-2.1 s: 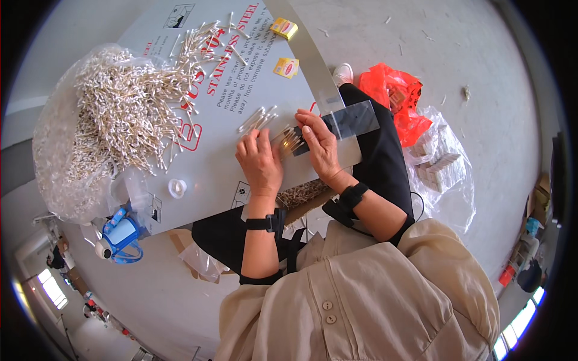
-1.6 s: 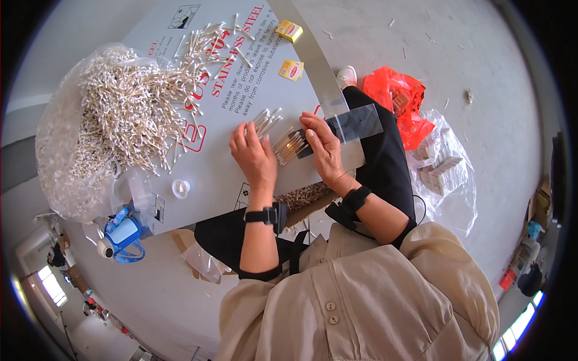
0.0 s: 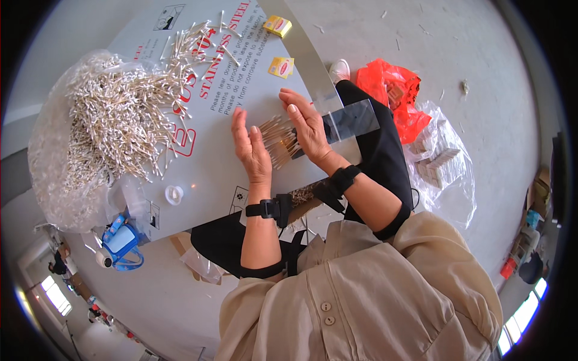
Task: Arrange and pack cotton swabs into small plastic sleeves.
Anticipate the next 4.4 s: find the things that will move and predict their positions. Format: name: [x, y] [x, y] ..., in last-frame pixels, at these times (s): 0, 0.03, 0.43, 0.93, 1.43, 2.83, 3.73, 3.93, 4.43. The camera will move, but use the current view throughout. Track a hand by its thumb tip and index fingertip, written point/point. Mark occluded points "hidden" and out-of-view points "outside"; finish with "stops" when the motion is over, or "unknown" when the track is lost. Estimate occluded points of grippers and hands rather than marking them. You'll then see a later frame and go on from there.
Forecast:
row of cotton swabs: [277, 141] [278, 141] [280, 140] [283, 135] [286, 133] [287, 134] [283, 138] stops
left hand: [254, 126]/[241, 110] [256, 126]/[244, 110] [256, 125]/[250, 114] [280, 133]/[265, 113] [294, 143]/[271, 115] [305, 149]/[281, 122] [241, 121]/[233, 102] [246, 129]/[239, 109] [253, 139]/[236, 122]
right hand: [290, 106]/[282, 96] [288, 108]/[280, 97] [295, 103]/[287, 95] [299, 106]/[290, 97] [305, 114]/[295, 103] [313, 119]/[304, 107] [293, 104]/[287, 92] [293, 108]/[285, 96] unknown

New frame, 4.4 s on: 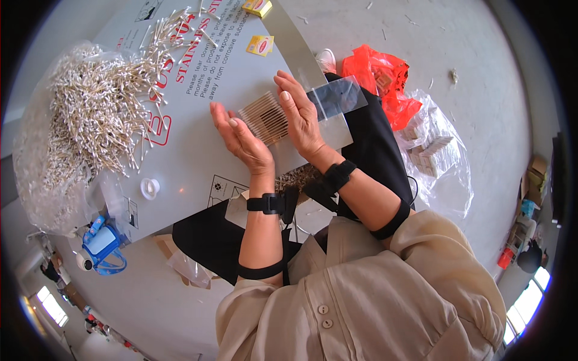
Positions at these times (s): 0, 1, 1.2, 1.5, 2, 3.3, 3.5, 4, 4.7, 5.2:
left hand: [230, 120]/[214, 105] [276, 152]/[242, 133] [276, 153]/[245, 134] [274, 153]/[245, 134] [263, 157]/[242, 135] [293, 145]/[261, 119] [293, 145]/[261, 119] unknown

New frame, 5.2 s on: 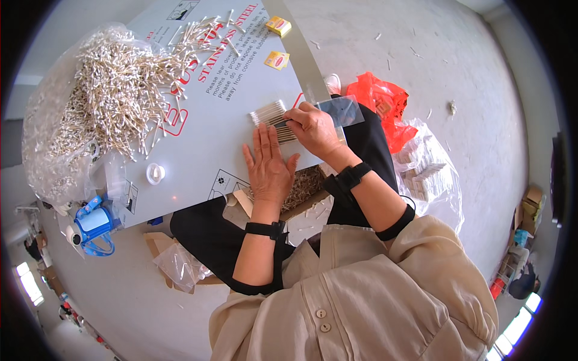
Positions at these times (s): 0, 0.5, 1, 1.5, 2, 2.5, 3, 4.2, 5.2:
row of cotton swabs: [275, 124] [275, 124] [275, 124] [276, 125] [282, 132] [282, 130] [292, 125] [301, 122] [310, 119]
dark flat guide strip: [322, 114] [322, 114] [322, 114] [322, 114] [322, 114] [322, 115] [325, 113] [310, 117] [307, 120]
right hand: [289, 122]/[287, 118] [289, 118]/[287, 116] [284, 115]/[284, 113] [285, 120]/[286, 119] [283, 103]/[280, 96] [297, 142]/[288, 125] [308, 134]/[300, 119] [321, 116]/[324, 112] [320, 118]/[324, 118]

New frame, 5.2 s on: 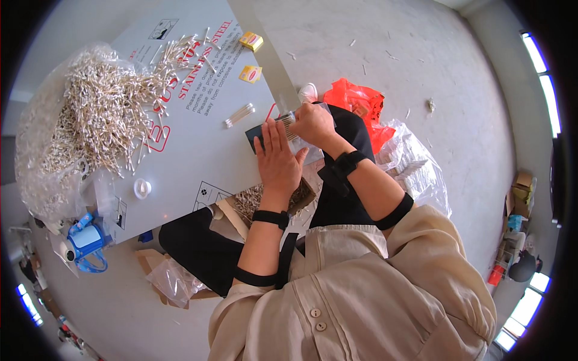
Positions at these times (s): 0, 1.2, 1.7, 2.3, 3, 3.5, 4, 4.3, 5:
row of cotton swabs: [285, 128] [299, 122] [301, 121] [300, 121] [301, 124] [301, 123] [316, 110] [316, 110] [294, 126]
clear plastic sleeve: [308, 117] [310, 118] [311, 117] [312, 115] [317, 112] [320, 111] [350, 94] [350, 94] [311, 117]
yellow label card: hidden hidden hidden hidden [237, 83] [228, 90] [275, 123] [297, 120] [275, 136]
left hand: [304, 149]/[278, 122] [278, 121]/[261, 104] [281, 120]/[263, 103] [273, 117]/[259, 102] [239, 90]/[227, 85] [231, 92]/[223, 88] [281, 128]/[279, 128] [295, 122]/[293, 125] [271, 134]/[270, 141]
right hand: [295, 127]/[300, 126] [306, 113]/[304, 115] [303, 115]/[301, 117] [303, 113]/[299, 118] [311, 112]/[302, 121] [307, 113]/[301, 121] [311, 116]/[320, 103] [301, 120]/[301, 122] [295, 125]/[301, 123]

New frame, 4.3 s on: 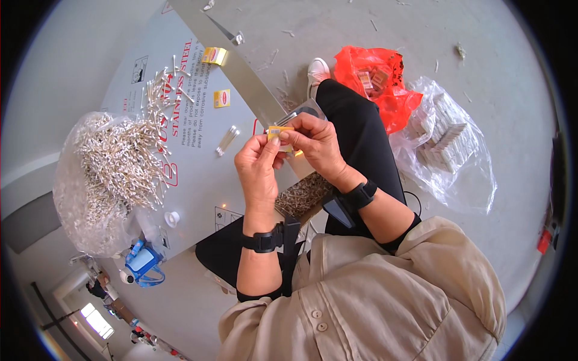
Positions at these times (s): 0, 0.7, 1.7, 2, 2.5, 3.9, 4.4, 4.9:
row of cotton swabs: [286, 127] [286, 133] [288, 134] [289, 134] [291, 133] [289, 133] [301, 128] [301, 128]
clear plastic sleeve: [303, 116] [295, 127] [296, 127] [297, 128] [297, 128] [295, 129] [305, 124] [305, 124]
yellow label card: [280, 134] [273, 146] [277, 144] [278, 140] [284, 134] [289, 133] [295, 129] [295, 129]
left hand: [278, 137]/[278, 141] [268, 145]/[269, 153] [270, 143]/[273, 150] [270, 137]/[270, 142] [268, 134]/[270, 134] [291, 162]/[275, 140] [222, 158]/[211, 145] [179, 173]/[168, 176]
right hand: [284, 134]/[287, 134] [294, 125]/[301, 121] [292, 127]/[299, 121] [291, 126]/[299, 120] [297, 114]/[298, 118] [298, 114]/[298, 114] [260, 151]/[252, 137] [248, 173]/[234, 147]

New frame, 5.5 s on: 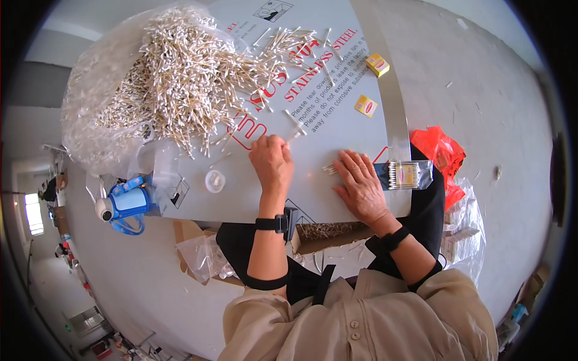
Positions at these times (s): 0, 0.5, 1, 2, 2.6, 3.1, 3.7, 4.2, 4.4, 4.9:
small bunch of cotton swabs: [336, 167] [336, 167] [336, 167] [334, 184] [334, 185] [335, 187] [335, 189] [341, 187] stops
handful of loose cotton swabs: [293, 133] [299, 138] [299, 138] [328, 149] [326, 153] [331, 150] [329, 157] [329, 157] [329, 158] [324, 173]
handful of loose cotton swabs: hidden [252, 85] [278, 97] [299, 117] [311, 118] [306, 127] [305, 133] stops
left hand: [281, 145]/[276, 142] [248, 99]/[253, 76] [276, 103]/[275, 96] [314, 162]/[312, 155] [310, 134]/[310, 128] [326, 159]/[323, 151] [307, 163]/[306, 161] [324, 179]/[326, 176] [319, 167]/[321, 161] [308, 183]/[309, 169]
right hand: [336, 188]/[338, 161] [335, 189]/[337, 163] [335, 190]/[337, 165] [338, 193]/[334, 180] [338, 192]/[335, 180] [341, 192]/[339, 186] [339, 194]/[338, 187] [348, 186]/[350, 171] [355, 180]/[358, 160] [357, 176]/[357, 159]

